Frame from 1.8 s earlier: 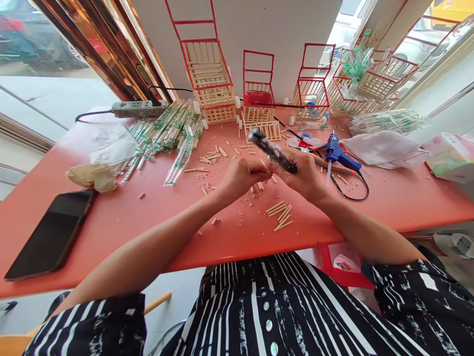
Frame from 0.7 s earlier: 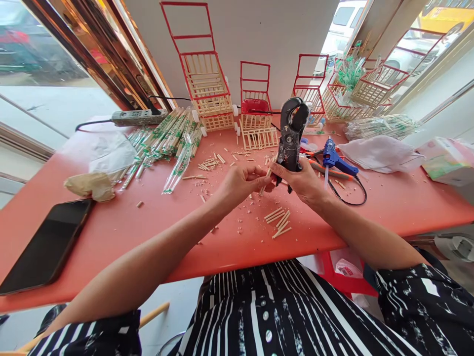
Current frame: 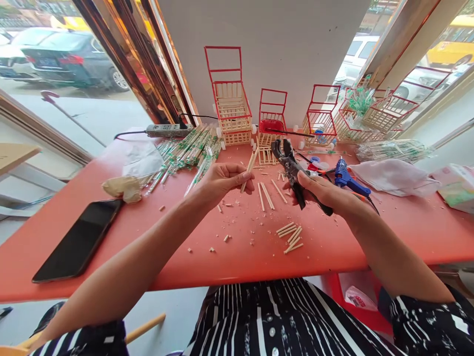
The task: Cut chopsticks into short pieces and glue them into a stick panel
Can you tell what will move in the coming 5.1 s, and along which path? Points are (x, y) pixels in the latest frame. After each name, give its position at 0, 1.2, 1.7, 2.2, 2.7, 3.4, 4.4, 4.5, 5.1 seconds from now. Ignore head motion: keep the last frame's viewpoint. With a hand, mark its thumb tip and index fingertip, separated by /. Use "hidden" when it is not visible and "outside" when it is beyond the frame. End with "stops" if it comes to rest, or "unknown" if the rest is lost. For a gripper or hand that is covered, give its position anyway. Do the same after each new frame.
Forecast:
black cutting pliers: (293, 173) (276, 180) (275, 182) (276, 183) (275, 183) (275, 186) (271, 187) (270, 186) (283, 171)
short cut chopstick piece: (250, 169) (253, 188) (253, 190) (254, 191) (254, 192) (254, 194) (250, 195) (250, 194) (250, 190)
left hand: (259, 175)/(253, 181) (262, 189)/(263, 191) (261, 190)/(263, 191) (261, 192)/(267, 186) (261, 193)/(268, 186) (262, 195)/(267, 189) (259, 197)/(262, 192) (258, 197)/(261, 192) (262, 191)/(256, 193)
right hand: (297, 172)/(288, 190) (275, 188)/(286, 203) (274, 189)/(284, 203) (277, 188)/(284, 204) (275, 192)/(290, 204) (274, 193)/(292, 205) (270, 194)/(292, 204) (270, 193)/(292, 203) (281, 175)/(290, 197)

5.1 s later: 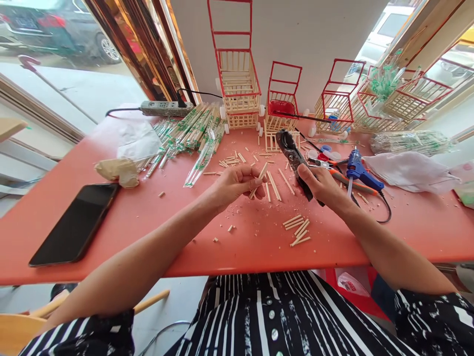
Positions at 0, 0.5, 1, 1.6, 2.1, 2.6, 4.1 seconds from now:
black cutting pliers: (295, 160) (323, 149) (325, 146) (329, 145) (324, 146) (301, 166) (310, 156)
short cut chopstick piece: (258, 180) (294, 182) (280, 170) (270, 171) (261, 183) (261, 185) hidden
left hand: (272, 182)/(264, 183) (296, 189)/(294, 193) (285, 178)/(280, 181) (284, 172)/(268, 174) (275, 185)/(258, 182) (274, 191)/(261, 186) (266, 191)/(268, 198)
right hand: (294, 165)/(300, 189) (293, 169)/(300, 178) (307, 157)/(306, 170) (310, 157)/(305, 167) (302, 158)/(297, 165) (287, 175)/(294, 183) (299, 161)/(288, 168)

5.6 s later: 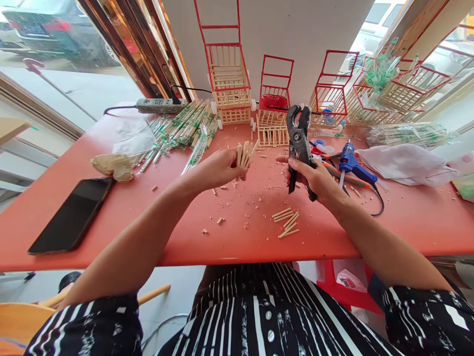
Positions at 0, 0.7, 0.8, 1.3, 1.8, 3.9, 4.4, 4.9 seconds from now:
black cutting pliers: (299, 146) (300, 145) (299, 145) (301, 145) (301, 145) (388, 114) (431, 201) (427, 208)
bunch of cut chopstick pieces: (244, 157) (254, 180) (254, 180) (249, 183) stops
clear and green chopstick wrapper: hidden hidden hidden hidden hidden hidden (125, 77) (278, 125)
left hand: (246, 173)/(244, 176) (250, 181)/(247, 182) (249, 180)/(246, 182) (249, 166)/(244, 163) (187, 152)/(184, 155) unknown
right hand: (284, 160)/(278, 161) (284, 159)/(280, 162) (284, 158)/(280, 162) (286, 157)/(282, 161) (285, 157)/(283, 161) (352, 135)/(347, 147) (409, 203)/(436, 207) unknown

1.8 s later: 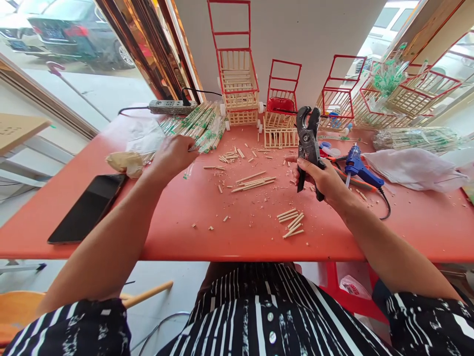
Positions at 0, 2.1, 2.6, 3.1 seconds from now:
black cutting pliers: (308, 147) (394, 120) (439, 207) (434, 213)
clear and green chopstick wrapper: hidden hidden (143, 82) (285, 128)
right hand: (291, 159)/(289, 163) (358, 138)/(353, 151) (416, 208)/(445, 213) unknown

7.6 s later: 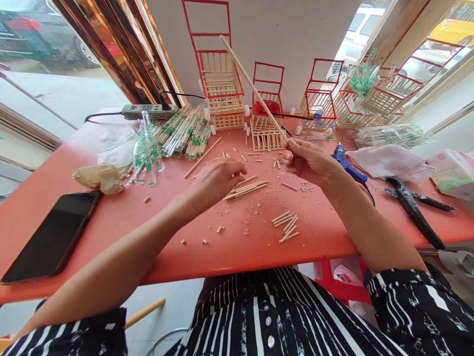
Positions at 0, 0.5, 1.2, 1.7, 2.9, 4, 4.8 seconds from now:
long bamboo chopstick: (255, 90) (259, 114) (254, 136) (261, 128) (267, 135) (263, 143) (262, 149)
short bamboo measuring stick: (244, 182) (247, 179) (253, 175) (259, 163) (262, 166) (260, 176) (259, 179)
left hand: (239, 175)/(243, 176) (237, 175)/(238, 176) (268, 175)/(254, 170) (266, 165)/(258, 166) (264, 169)/(261, 170) (272, 162)/(263, 165) (271, 163)/(264, 167)
right hand: (282, 136)/(287, 145) (266, 164)/(271, 164) (250, 181)/(256, 183) (260, 170)/(260, 175) (260, 171)/(265, 176) (255, 181)/(264, 185) (251, 185)/(261, 186)

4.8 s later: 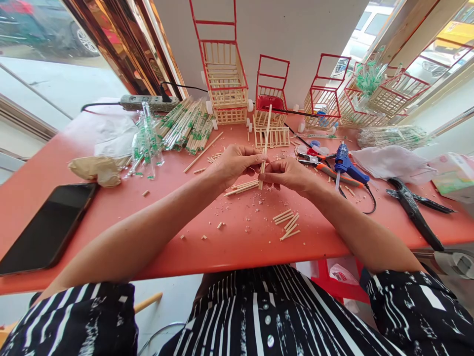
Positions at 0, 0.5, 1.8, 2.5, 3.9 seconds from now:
long bamboo chopstick: (266, 144) (286, 130) (273, 133) (270, 137) (272, 133)
short bamboo measuring stick: (261, 175) (278, 155) (264, 169) (260, 170) (267, 158)
left hand: (274, 160)/(267, 164) (276, 173)/(266, 159) (280, 150)/(269, 159) (279, 156)/(267, 164) (271, 158)/(266, 167)
right hand: (253, 182)/(263, 183) (270, 160)/(278, 163) (255, 175)/(265, 179) (251, 178)/(261, 182) (264, 168)/(264, 172)

